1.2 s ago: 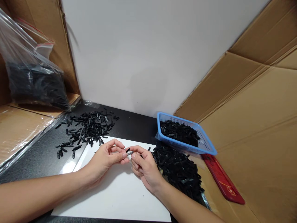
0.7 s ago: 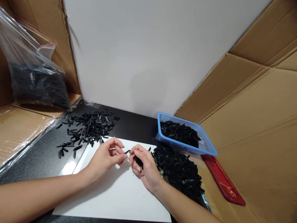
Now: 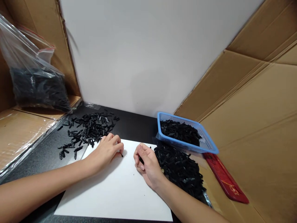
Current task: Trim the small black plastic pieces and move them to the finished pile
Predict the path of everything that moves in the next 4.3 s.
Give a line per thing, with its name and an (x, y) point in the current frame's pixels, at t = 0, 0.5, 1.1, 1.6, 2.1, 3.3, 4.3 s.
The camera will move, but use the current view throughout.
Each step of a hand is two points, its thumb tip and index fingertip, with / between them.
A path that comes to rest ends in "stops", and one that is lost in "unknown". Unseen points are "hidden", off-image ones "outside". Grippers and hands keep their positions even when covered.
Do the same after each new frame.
small black plastic piece: (122, 155) (128, 151) (129, 150) (131, 149) (130, 151) (128, 155) hidden
bunch of black plastic pieces: (141, 160) (142, 157) (143, 156) (145, 155) (145, 155) (142, 156) (142, 161)
left hand: (119, 149)/(122, 153) (127, 151)/(125, 149) (110, 135)/(107, 127) (112, 132)/(111, 138) (115, 135)/(115, 138) (129, 150)/(126, 151) (130, 148)/(125, 154)
right hand: (137, 145)/(138, 154) (131, 151)/(129, 151) (133, 149)/(132, 152) (134, 147)/(135, 152) (134, 149)/(133, 151) (130, 152)/(132, 156) (138, 146)/(138, 153)

